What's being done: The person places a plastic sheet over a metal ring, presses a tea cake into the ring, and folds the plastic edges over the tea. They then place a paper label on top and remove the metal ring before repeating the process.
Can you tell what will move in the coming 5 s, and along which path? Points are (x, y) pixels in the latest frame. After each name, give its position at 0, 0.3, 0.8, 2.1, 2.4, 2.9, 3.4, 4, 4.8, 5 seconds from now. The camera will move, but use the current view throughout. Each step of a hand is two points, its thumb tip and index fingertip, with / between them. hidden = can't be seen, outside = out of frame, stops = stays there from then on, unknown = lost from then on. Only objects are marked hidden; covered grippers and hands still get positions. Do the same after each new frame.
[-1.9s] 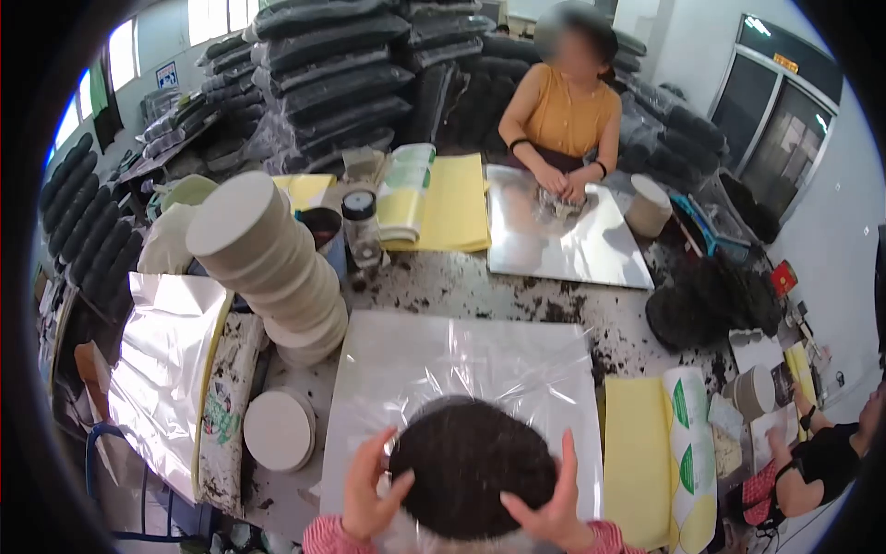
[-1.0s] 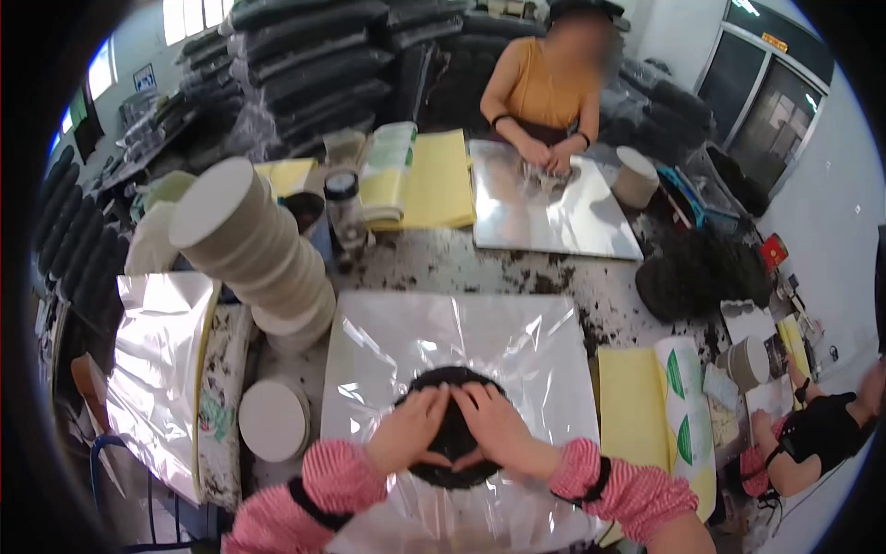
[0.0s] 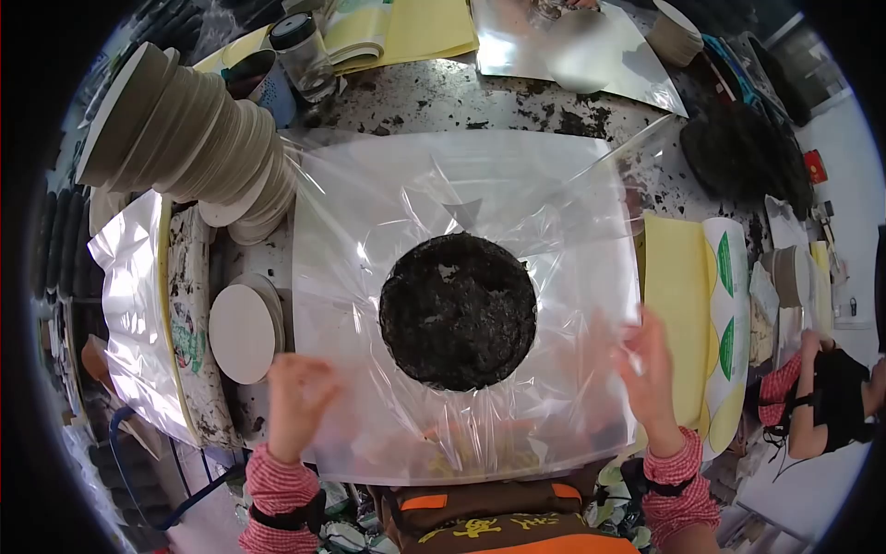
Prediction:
metal ring: (458, 313) (458, 313) (458, 313) (458, 313) (458, 313) (458, 313) (458, 313) (458, 313) (496, 379) (485, 373)
dark round tea cake: (458, 312) (458, 312) (447, 304) (460, 328) (458, 331) (459, 331) (459, 327) (448, 326) (294, 539) hidden
clear plastic sheet: (458, 312) (461, 312) (445, 263) (475, 331) (500, 336) (478, 333) (459, 328) (449, 327) (282, 547) hidden
round green paper label: hidden hidden hidden (775, 352) (755, 342) (777, 407) (481, 360) (481, 374) (285, 547) hidden
left hand: (329, 382)/(316, 377) (293, 369)/(287, 360) (464, 358)/(436, 313) (489, 363)/(475, 294) (487, 363)/(474, 293) (497, 364)/(479, 293) (475, 367)/(492, 317) (469, 349)/(447, 289) (259, 511)/(269, 499) (303, 495)/(299, 487)
right hand: (607, 353)/(634, 308) (669, 321)/(676, 278) (481, 329)/(539, 246) (526, 318)/(525, 303) (719, 359)/(726, 352) (773, 408)/(777, 403) (453, 379)/(473, 285) (457, 285)/(466, 242) (548, 360)/(544, 339) (538, 375)/(545, 339)

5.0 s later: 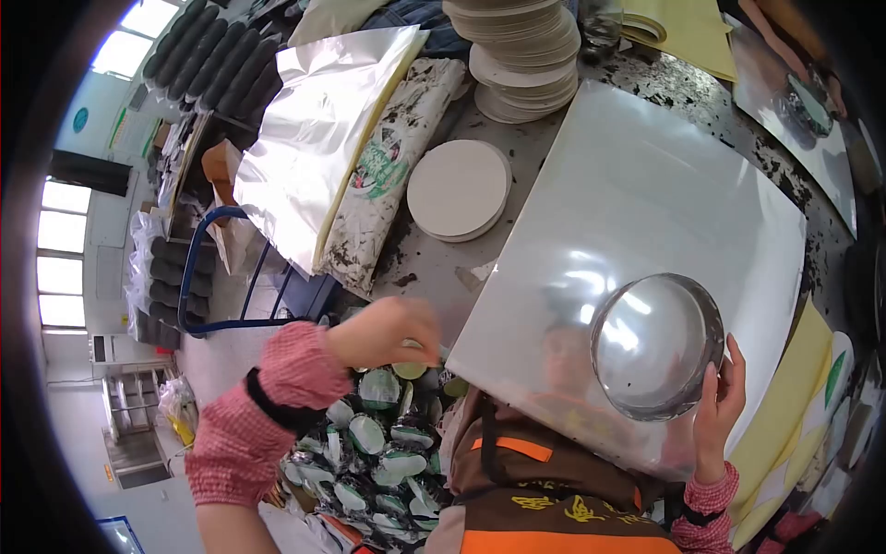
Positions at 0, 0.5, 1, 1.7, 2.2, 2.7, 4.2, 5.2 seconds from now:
metal ring: (658, 346) (644, 343) (511, 412) (683, 282) stops
dark round tea cake: hidden hidden hidden (881, 294) (876, 290) (870, 286) (703, 270) (684, 279)
clear plastic sheet: (637, 270) (633, 280) (640, 305) (655, 273) stops
left hand: (425, 369)/(427, 359) (499, 345)/(498, 334) (512, 299)/(512, 291) (499, 182)/(490, 133) unknown
right hand: (708, 366)/(721, 341) (637, 411)/(662, 403) (563, 464)/(570, 415) (673, 484)/(679, 466) unknown

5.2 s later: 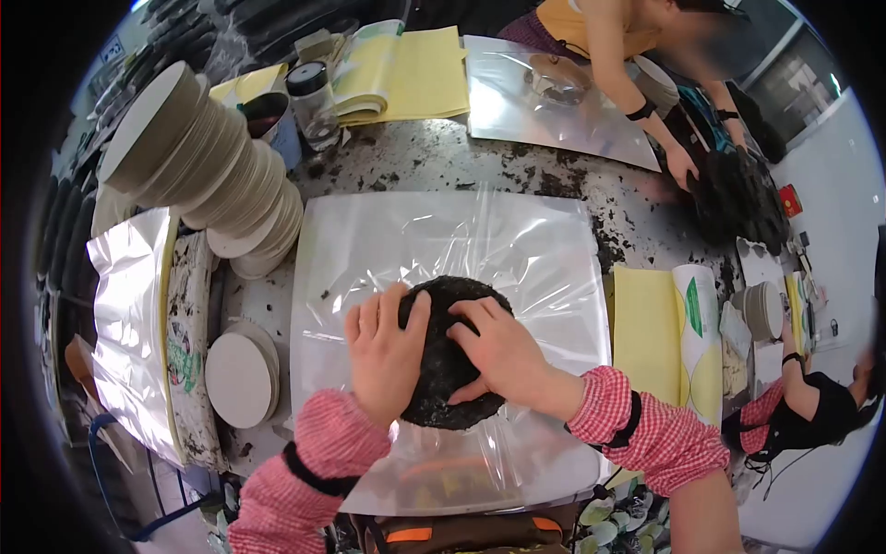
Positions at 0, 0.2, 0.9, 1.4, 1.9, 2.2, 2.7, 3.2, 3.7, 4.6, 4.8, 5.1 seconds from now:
dark round tea cake: (450, 352) (445, 353) (441, 354) (441, 353) (438, 359) (450, 363) (456, 372) (445, 373) stops
clear plastic sheet: (450, 346) (450, 346) (450, 346) (446, 343) (443, 297) (412, 321) (440, 375) (435, 373) (415, 376) (431, 366) stops
round green paper label: hidden hidden hidden hidden hidden hidden hidden (721, 300) (725, 297) (744, 290) (500, 391) (504, 385)
left hand: (412, 342)/(422, 298) (424, 390)/(432, 304) (410, 437)/(391, 420) (409, 496)/(406, 467) (448, 393)/(432, 372) (433, 383)/(403, 328) (445, 393)/(424, 353) (473, 406)/(461, 343) (471, 404)/(462, 342) (476, 406)/(466, 346) (473, 405)/(474, 356) (477, 415)/(474, 358)
right hand: (458, 395)/(454, 332) (455, 389)/(446, 313) (502, 397)/(516, 382) (628, 377)/(646, 347) (485, 376)/(531, 303) (440, 388)/(433, 341) (459, 358)/(449, 340) (472, 379)/(468, 365) (680, 317)/(683, 313) (710, 332)/(709, 304) (496, 430)/(512, 372) (470, 397)/(474, 333)

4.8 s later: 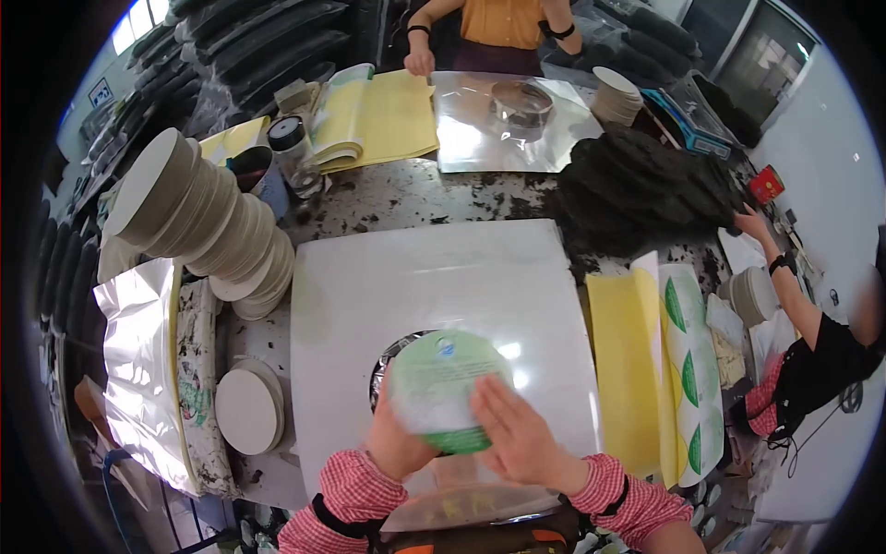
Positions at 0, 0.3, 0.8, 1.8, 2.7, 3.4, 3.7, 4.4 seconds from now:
metal ring: (426, 386) (426, 386) (426, 386) (453, 428) (439, 452) (407, 522) (436, 366) (416, 375)
dark round tea cake: (429, 389) (431, 389) (426, 391) (284, 483) hidden hidden hidden hidden
clear plastic sheet: (429, 389) (431, 388) (426, 391) (282, 486) hidden hidden hidden hidden
round green paper label: (448, 391) (442, 383) (432, 397) (273, 496) hidden hidden hidden hidden
left hand: (458, 418)/(453, 374) (458, 425)/(452, 374) (437, 398)/(412, 352) (255, 490)/(231, 466) (327, 513)/(316, 503) (332, 491)/(328, 485) (337, 504)/(339, 501) (270, 435)/(255, 409)
right hand: (479, 439)/(487, 384) (449, 409)/(449, 352) (423, 376)/(415, 336) (500, 408)/(496, 393) (469, 487)/(464, 438) (452, 539)/(435, 501) (454, 432)/(466, 388) (683, 191)/(684, 195)

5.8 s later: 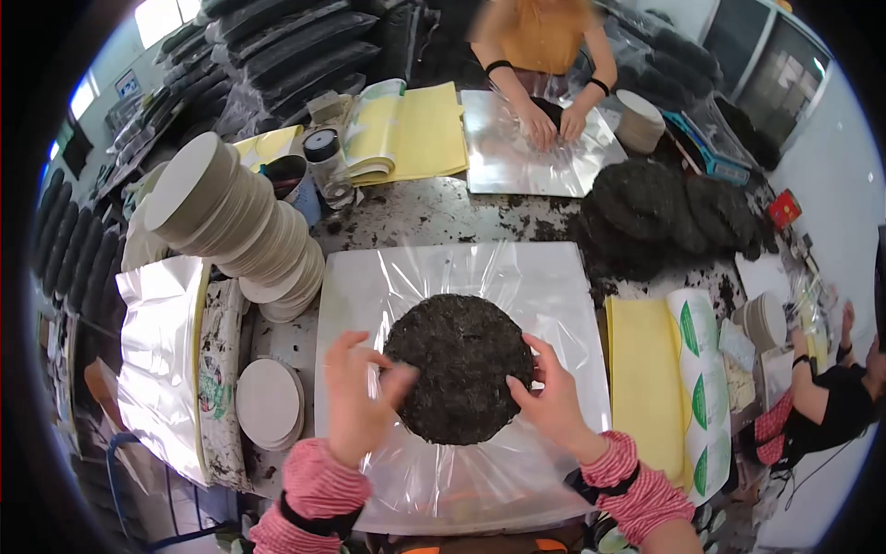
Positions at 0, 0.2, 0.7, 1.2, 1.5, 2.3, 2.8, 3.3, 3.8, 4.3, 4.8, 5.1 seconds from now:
dark round tea cake: (458, 368) (458, 372) (445, 379) (454, 381) (454, 384) (450, 383) (450, 383) (456, 388) (456, 389) (448, 398) (464, 398) (466, 399)
clear plastic sheet: (460, 381) (460, 381) (460, 381) (460, 381) (460, 381) (460, 381) (482, 393) (443, 355) (456, 402) (451, 400) stops
left hand: (408, 375)/(385, 365) (433, 376)/(404, 374) (409, 374)/(393, 345) (419, 373)/(413, 341) (431, 413)/(442, 347) (339, 402)/(336, 397) (409, 436)/(408, 410) (447, 414)/(406, 367) (468, 417)/(457, 398) (487, 432)/(465, 379) (482, 430)/(475, 378) (476, 427)/(474, 376)
right hand: (513, 380)/(526, 337) (512, 384)/(527, 338) (513, 376)/(519, 346) (465, 423)/(461, 376) (459, 415)/(449, 347) (575, 411)/(589, 377) (515, 437)/(534, 375) (458, 416)/(454, 377) (514, 379)/(493, 384) (481, 391)/(481, 386) (689, 481)/(702, 472) (692, 478)/(700, 471)

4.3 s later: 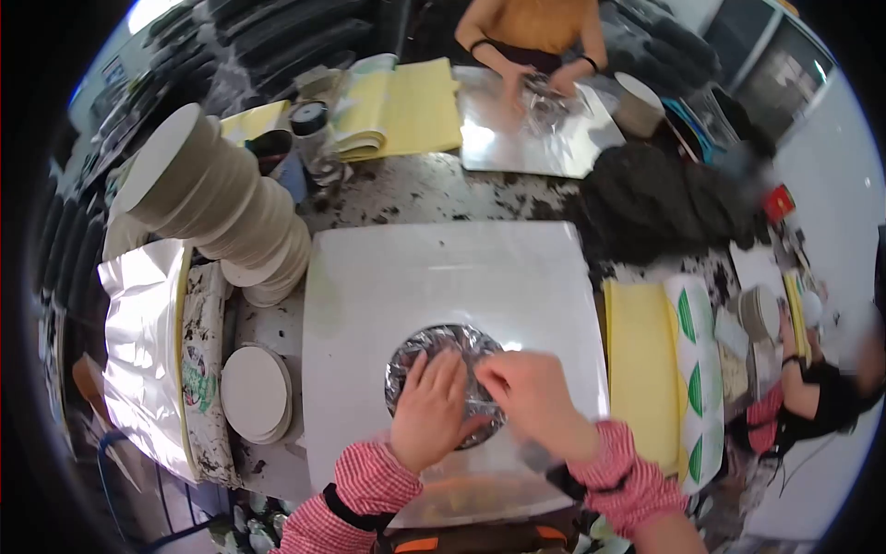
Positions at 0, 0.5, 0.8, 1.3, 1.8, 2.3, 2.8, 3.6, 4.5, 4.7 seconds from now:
metal ring: (446, 386) (446, 386) (446, 386) (446, 386) (446, 386) (446, 386) (465, 414) (465, 431) (446, 364) (441, 368)
dark round tea cake: (446, 386) (463, 385) (464, 386) (454, 387) (446, 385) (448, 382) (441, 386) hidden hidden hidden
clear plastic sheet: hidden hidden hidden hidden hidden hidden hidden (448, 376) (454, 372) (460, 361)
round green paper label: hidden (712, 449) (710, 444) (719, 381) (458, 382) (449, 380) (450, 390) hidden hidden hidden
left hand: (486, 421)/(462, 366) (480, 419)/(474, 364) (475, 415)/(473, 362) (485, 422)/(470, 360) (481, 419)/(487, 379) (435, 388)/(435, 348) (398, 417)/(389, 386) (340, 504)/(334, 494) (348, 501)/(341, 494) (304, 447)/(271, 410)
right hand: (481, 378)/(482, 373) (685, 469)/(697, 459) (687, 465)/(694, 458) (690, 414)/(709, 387) (474, 403)/(475, 333) (429, 408)/(420, 358) (523, 398)/(516, 379) (493, 484)/(504, 460) (457, 451)/(466, 420) (501, 506)/(495, 490)

